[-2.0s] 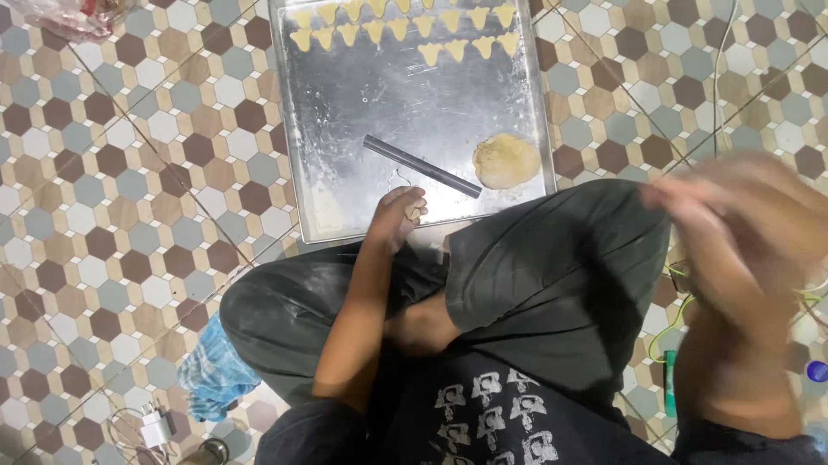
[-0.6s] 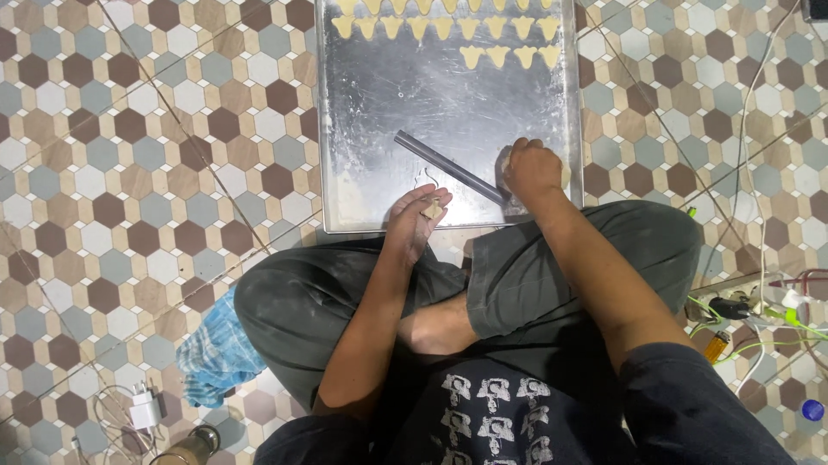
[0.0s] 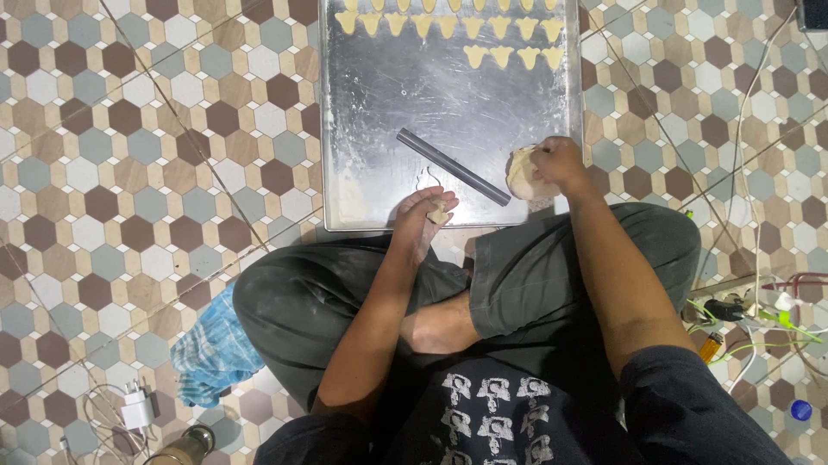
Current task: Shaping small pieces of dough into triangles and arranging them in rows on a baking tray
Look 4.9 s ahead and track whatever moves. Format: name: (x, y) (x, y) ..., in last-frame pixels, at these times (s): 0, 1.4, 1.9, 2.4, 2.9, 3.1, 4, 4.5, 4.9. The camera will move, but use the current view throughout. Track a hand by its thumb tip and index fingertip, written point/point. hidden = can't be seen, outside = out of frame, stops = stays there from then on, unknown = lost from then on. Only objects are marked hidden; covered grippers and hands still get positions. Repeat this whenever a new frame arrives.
large dough ball: (529, 173) (542, 173) (546, 177) (544, 170) (533, 166) (529, 164) (561, 172) stops
small dough piece: (439, 213) hidden hidden hidden hidden hidden (491, 197) (446, 223) (458, 221)
left hand: (436, 205)/(439, 188) (530, 176)/(524, 159) (524, 181)/(521, 159) (525, 177)/(519, 158) (520, 178)/(515, 160) (521, 175)/(519, 157) (498, 172)/(498, 174) (425, 193)/(460, 188) (431, 195)/(463, 192)
right hand: (535, 155)/(535, 152) (525, 163)/(534, 162) (525, 172)/(530, 169) (530, 166)/(534, 163) (527, 164)/(528, 161) (524, 166)/(527, 161) (532, 176)/(525, 168) (454, 239)/(451, 213) (459, 229)/(457, 210)

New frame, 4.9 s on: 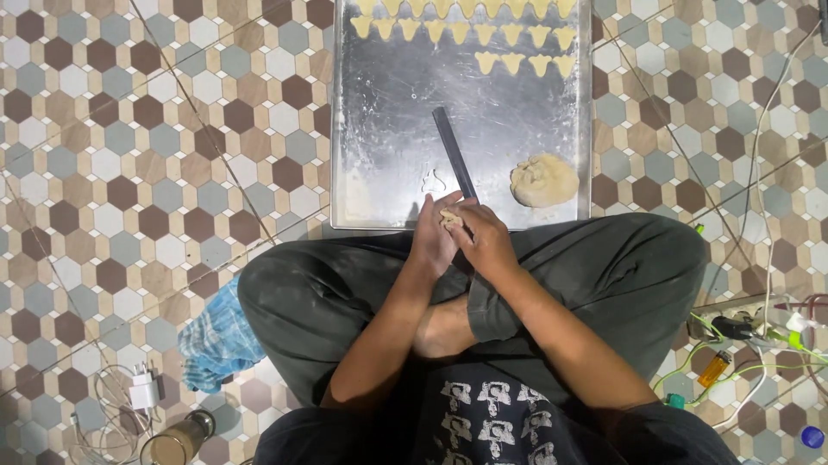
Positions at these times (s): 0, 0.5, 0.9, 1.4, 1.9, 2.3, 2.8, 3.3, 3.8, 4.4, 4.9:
small dough piece: (450, 220) (465, 210) (466, 208) (469, 206) (464, 205) (467, 207) (447, 188) (456, 200) stops
left hand: (426, 194)/(459, 192) (458, 207)/(460, 198) (459, 206)/(458, 188) (460, 206)/(469, 199) (460, 201)/(463, 193) (462, 203)/(467, 196) (449, 192)/(450, 183) (451, 197)/(454, 191) (458, 202)/(447, 187) (459, 202)/(454, 191) (450, 199)/(449, 196)
right hand: (449, 227)/(448, 209) (463, 211)/(459, 203) (485, 188)/(469, 201) (477, 198)/(473, 198) (467, 208)/(464, 197) (469, 209)/(465, 197) (455, 207)/(450, 194) (454, 211)/(464, 187) (462, 201)/(464, 199) (464, 201)/(462, 197) (461, 214)/(457, 196)

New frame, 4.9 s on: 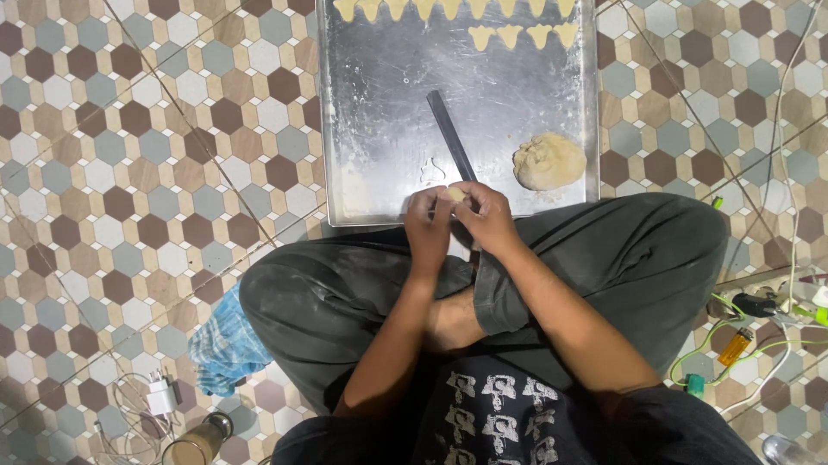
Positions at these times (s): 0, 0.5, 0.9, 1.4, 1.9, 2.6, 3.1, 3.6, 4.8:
dark gray rolling pin: (457, 149) (457, 149) (457, 149) (457, 149) (460, 155) (449, 159) (468, 125) (532, 123) (451, 170)
small dough piece: (455, 194) (447, 204) (444, 200) (442, 203) (410, 203) (412, 203) hidden hidden (427, 188)
metal cookie cutter: (432, 169) (432, 169) (432, 169) (432, 169) (432, 169) hidden hidden (531, 149) (531, 154)
left hand: (444, 196)/(444, 192) (427, 185)/(442, 208) (426, 178)/(436, 201) (420, 178)/(439, 206) (386, 177)/(407, 196) (404, 166)/(410, 185) (420, 175)/(420, 195) (438, 168)/(432, 177) (415, 199)/(412, 198)
right hand: (458, 210)/(452, 192) (448, 215)/(445, 204) (448, 216)/(448, 192) (451, 219)/(450, 205) (466, 192)/(475, 171) (460, 170)/(471, 155) (496, 145)/(491, 134) (544, 150)/(551, 146) (473, 181)/(474, 165)

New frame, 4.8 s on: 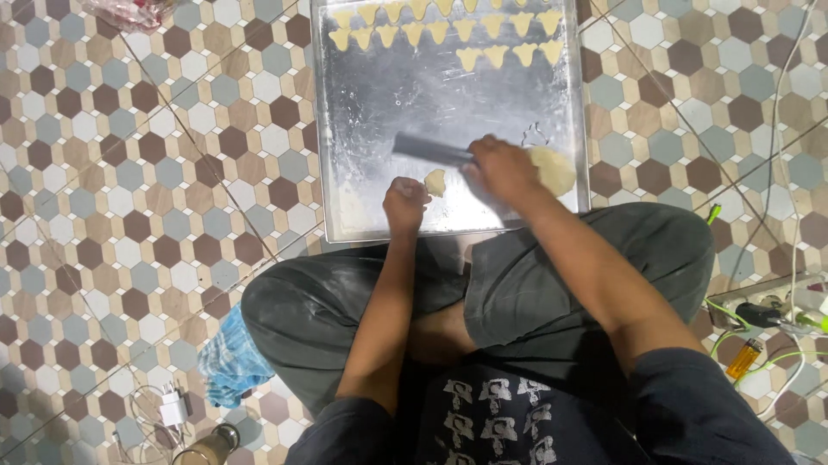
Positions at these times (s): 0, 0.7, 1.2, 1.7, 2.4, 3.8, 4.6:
dark gray rolling pin: (453, 156) (440, 194) (428, 182) (427, 183) (428, 173) (430, 163) (431, 180)
left hand: (420, 187)/(418, 186) (414, 173)/(398, 158) (406, 165)/(391, 154) (402, 165)/(387, 147) (402, 152)/(387, 128) (401, 138)/(384, 108) (407, 171)/(391, 149)
right hand: (474, 166)/(475, 151) (443, 204)/(445, 164) (434, 193)/(447, 170) (431, 181)/(441, 150) (432, 149)/(442, 121) (435, 126)/(443, 95) (446, 154)/(462, 125)

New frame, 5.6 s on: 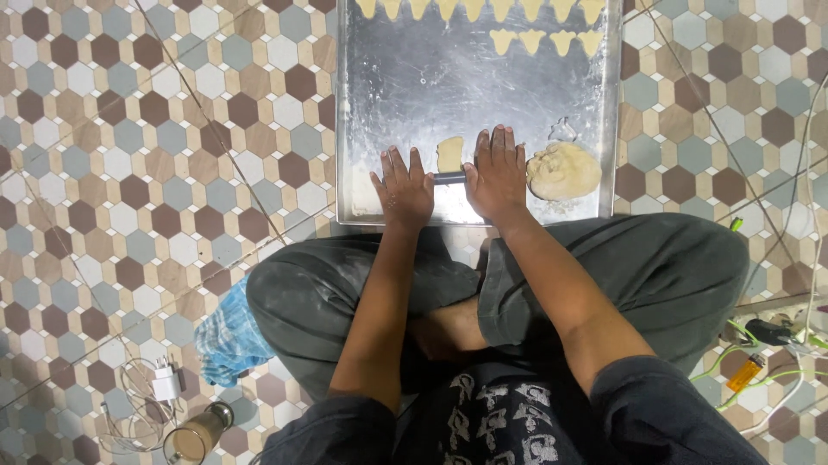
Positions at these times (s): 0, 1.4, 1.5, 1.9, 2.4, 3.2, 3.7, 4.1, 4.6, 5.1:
dark gray rolling pin: (449, 178) (449, 175) (448, 175) (447, 170) (446, 165) (443, 151) (447, 170) (451, 180) (453, 181) (448, 173)
small dough piece: (449, 156) (449, 156) (449, 156) (449, 156) (447, 153) (446, 141) (448, 165) (451, 179) (453, 181) (447, 171)
left hand: (429, 176)/(412, 150) (426, 146)/(413, 115) (425, 144)/(411, 115) (423, 140)/(407, 111) (422, 133)/(407, 108) (417, 107)/(406, 97) (419, 138)/(400, 110) (425, 157)/(406, 129) (428, 159)/(410, 133) (423, 144)/(404, 115)
right hand: (466, 165)/(485, 135) (459, 138)/(477, 105) (460, 136)/(478, 104) (460, 130)/(480, 99) (460, 113)/(478, 93) (465, 83)/(480, 68) (474, 119)/(496, 88) (477, 146)/(497, 114) (474, 148)/(494, 121) (463, 150)/(480, 109)

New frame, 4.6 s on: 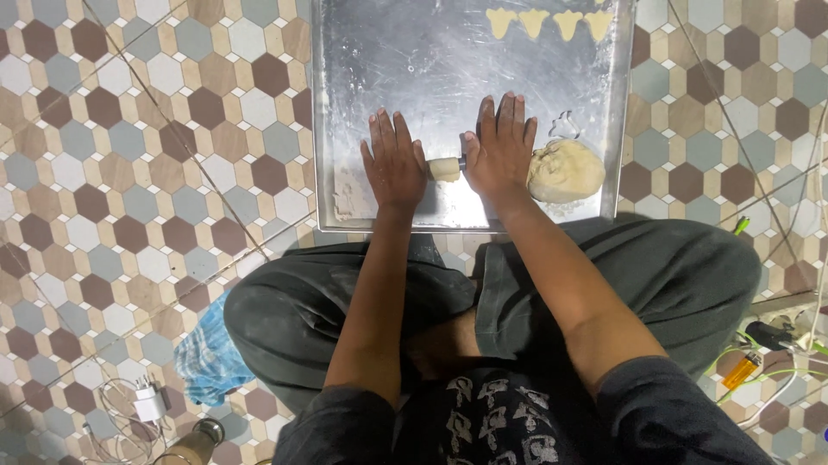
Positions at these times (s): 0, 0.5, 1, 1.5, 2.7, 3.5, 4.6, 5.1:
dark gray rolling pin: (442, 167) (437, 158) (439, 156) (438, 156) (434, 137) (440, 146) (440, 167) (430, 170)
small dough piece: (444, 169) (437, 158) (437, 156) (438, 146) (434, 133) stops
left hand: (415, 142)/(394, 113) (409, 125)/(387, 93) (407, 123)/(388, 93) (406, 118)/(387, 90) (397, 87)/(374, 63) (400, 111)/(377, 85) (414, 161)/(392, 134) (383, 161)/(362, 129)
right hand: (465, 131)/(487, 99) (453, 133)/(471, 86) (455, 163)/(460, 94) (455, 130)/(467, 89) (459, 89)/(477, 48) (442, 144)/(468, 84) (448, 187)/(470, 143) (460, 188)/(467, 167)

